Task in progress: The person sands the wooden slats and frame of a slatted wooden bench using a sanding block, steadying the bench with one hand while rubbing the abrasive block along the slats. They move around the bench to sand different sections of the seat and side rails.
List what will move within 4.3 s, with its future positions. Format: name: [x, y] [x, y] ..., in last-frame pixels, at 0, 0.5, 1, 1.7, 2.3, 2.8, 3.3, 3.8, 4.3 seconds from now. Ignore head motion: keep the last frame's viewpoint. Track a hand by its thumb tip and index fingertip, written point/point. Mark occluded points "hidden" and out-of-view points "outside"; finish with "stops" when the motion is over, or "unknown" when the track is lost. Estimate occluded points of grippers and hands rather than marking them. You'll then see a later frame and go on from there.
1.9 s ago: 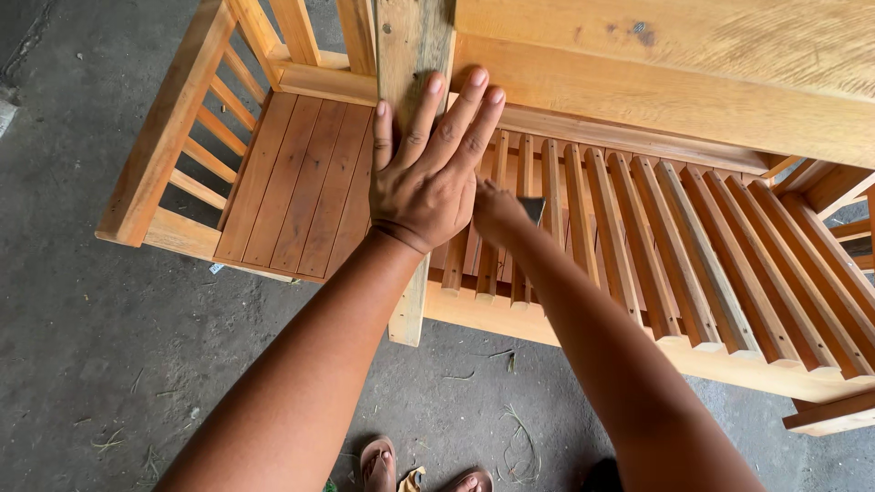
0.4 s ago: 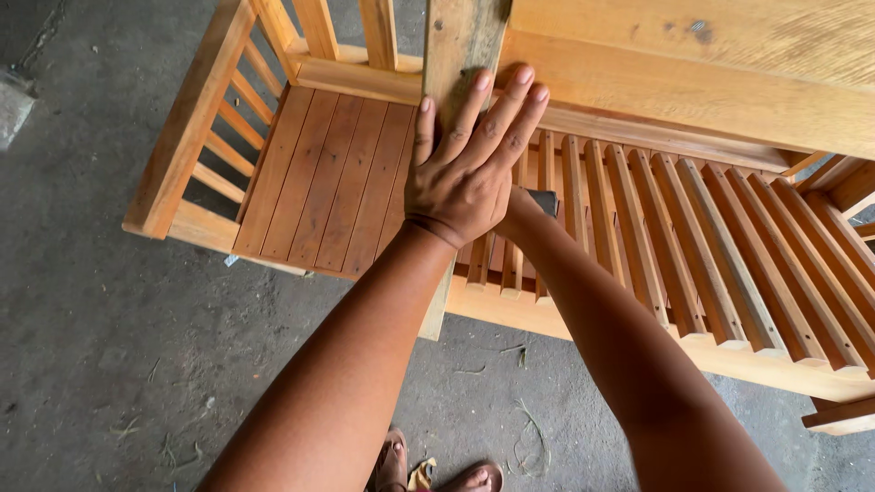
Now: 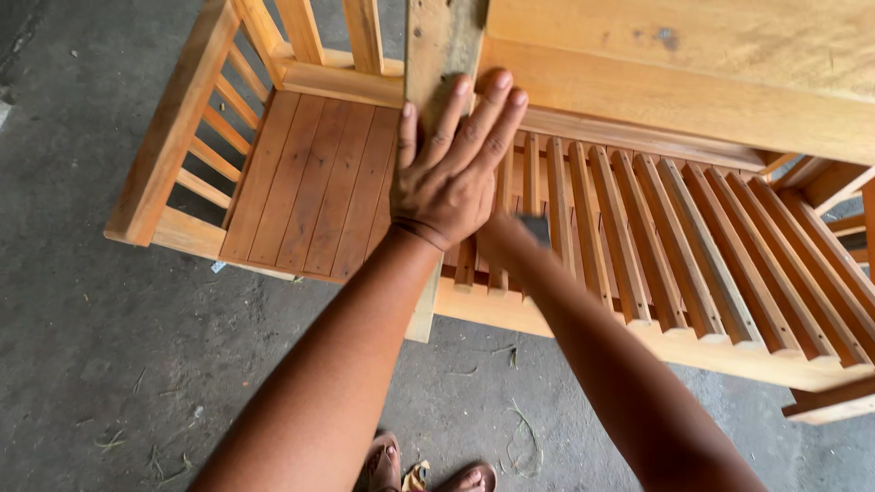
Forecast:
dark folded sandpaper: [530, 228] [515, 274] [521, 238] [535, 225] [546, 201] [547, 210] [548, 221] [548, 231] [546, 282]
right hand: [474, 236]/[469, 230] [533, 281]/[502, 253] [546, 259]/[508, 254] [526, 238]/[493, 224] [499, 211]/[492, 195] [496, 219]/[486, 211] [504, 231]/[489, 219] [493, 235]/[482, 224] [501, 291]/[481, 258]

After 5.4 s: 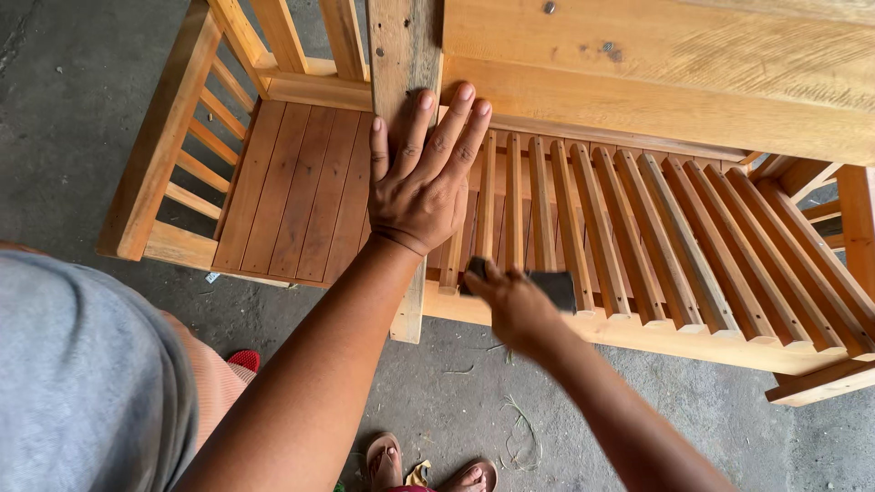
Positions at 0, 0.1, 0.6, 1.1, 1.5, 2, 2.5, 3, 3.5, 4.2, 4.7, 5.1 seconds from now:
dark folded sandpaper: [536, 286] [537, 239] [542, 260] [548, 312] [558, 221] [561, 210] [568, 224] [563, 243] [562, 241] [563, 302] [560, 282] [560, 342]
left hand: [452, 153]/[481, 105] [451, 152]/[483, 105] [450, 150]/[482, 103] [451, 145]/[484, 101] [443, 144]/[475, 95] stops
right hand: [506, 288]/[467, 263] [483, 253]/[475, 237] [509, 283]/[466, 260] [541, 321]/[486, 295] [510, 225]/[487, 218] [511, 216]/[495, 214] [521, 229]/[499, 217] [511, 239]/[503, 231] [515, 248]/[507, 223] [507, 294]/[507, 266] [510, 281]/[506, 248] [570, 330]/[544, 299]

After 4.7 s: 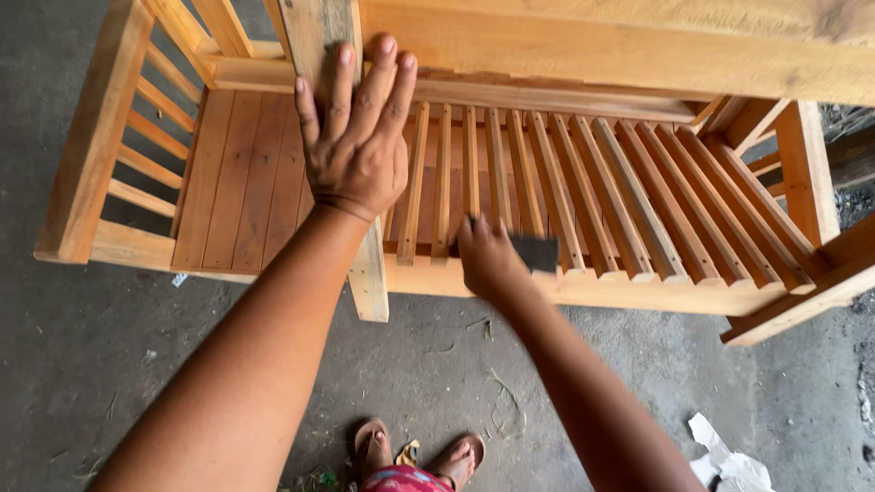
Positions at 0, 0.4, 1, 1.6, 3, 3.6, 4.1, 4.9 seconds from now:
dark folded sandpaper: [522, 251] [523, 309] [494, 266] [469, 228] [465, 155] [471, 159] [467, 165] [468, 215]
right hand: [474, 255]/[468, 223] [531, 295]/[505, 268] [530, 200]/[537, 203] [498, 257]/[484, 213] [467, 194]/[463, 185] [467, 197]/[468, 194] [469, 194]/[465, 186] [461, 254]/[468, 243]

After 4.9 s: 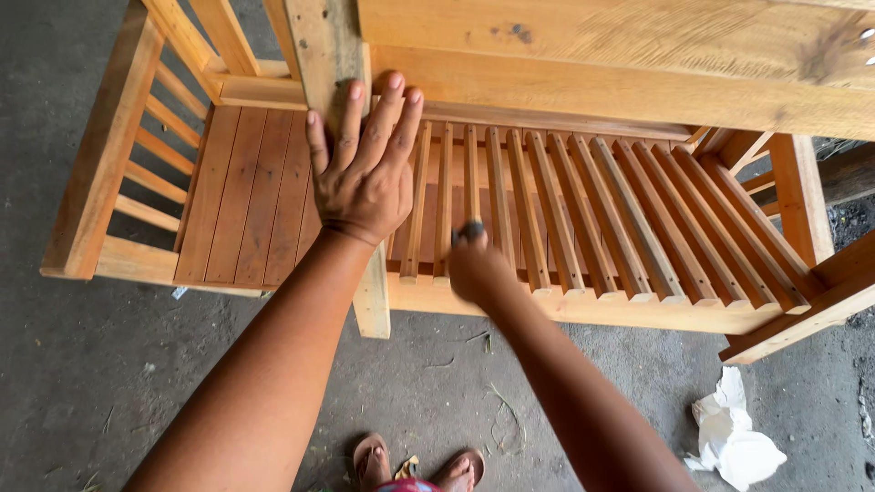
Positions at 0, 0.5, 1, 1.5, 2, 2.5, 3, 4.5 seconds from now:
dark folded sandpaper: [469, 232] [466, 275] [492, 190] [493, 193] [493, 185] [492, 187] [496, 196] [498, 259]
right hand: [462, 270]/[468, 260] [510, 316]/[456, 281] [498, 222]/[488, 210] [495, 222]/[481, 208] [499, 211]/[486, 196] [499, 212]/[485, 198] [501, 217]/[495, 207] [506, 296]/[494, 260]

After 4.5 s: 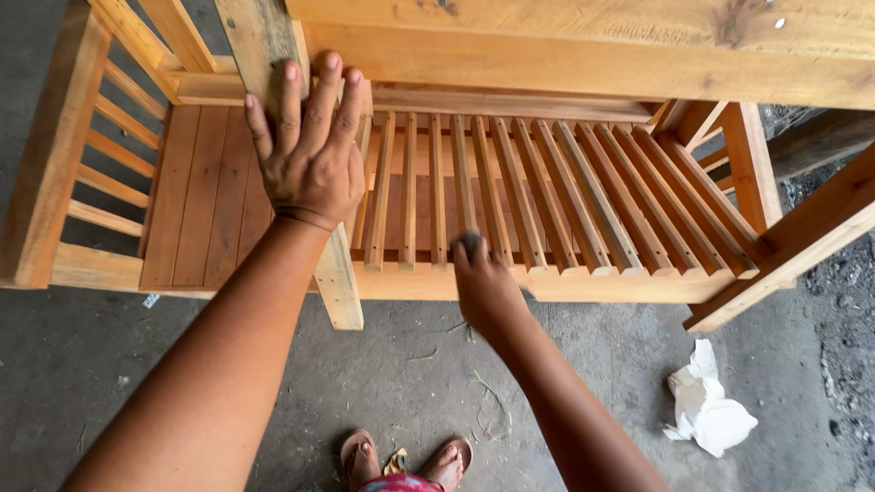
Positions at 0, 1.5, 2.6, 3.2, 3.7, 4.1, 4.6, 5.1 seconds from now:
dark folded sandpaper: [468, 246] [493, 239] [493, 234] [497, 254] [491, 228] [491, 226] [582, 259] [419, 207]
left hand: [337, 125]/[353, 75] [342, 135]/[352, 80] [343, 141]/[347, 80] [340, 136]/[348, 76] [333, 134]/[341, 70] [332, 133]/[342, 73] [342, 138]/[348, 79] [347, 150]/[345, 91]
right hand: [476, 283]/[463, 248] [504, 266]/[494, 260] [499, 261]/[486, 234] [503, 289]/[487, 252] [489, 266]/[492, 260] [494, 263]/[488, 251] [606, 288]/[582, 245] [456, 238]/[414, 195]

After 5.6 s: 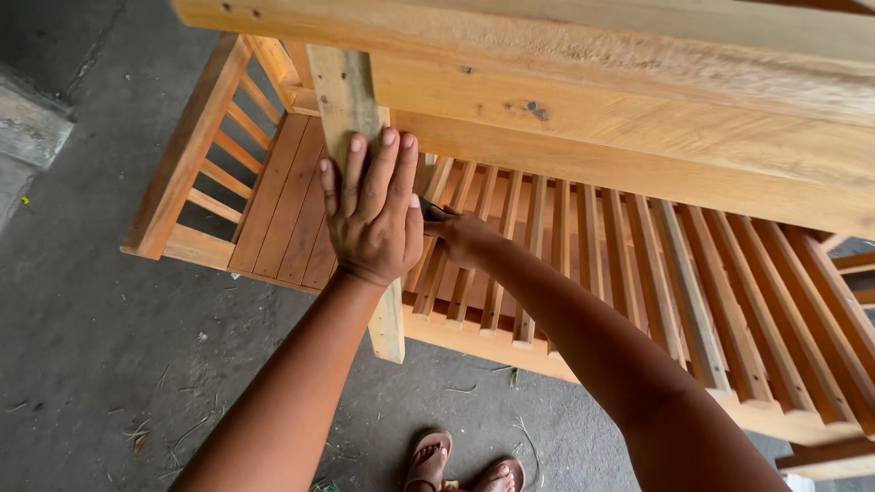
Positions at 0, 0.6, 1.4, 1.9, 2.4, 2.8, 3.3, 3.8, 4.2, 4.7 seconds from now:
dark folded sandpaper: [432, 212] hidden hidden [425, 190] [422, 183] hidden hidden hidden hidden hidden
right hand: [440, 253]/[407, 239] [419, 251]/[400, 228] [424, 253]/[421, 222] [429, 233]/[414, 210] [390, 242]/[388, 221] [409, 246]/[409, 234] [408, 294]/[404, 290] [426, 286]/[406, 281] [432, 279]/[405, 272] [415, 281]/[399, 269]

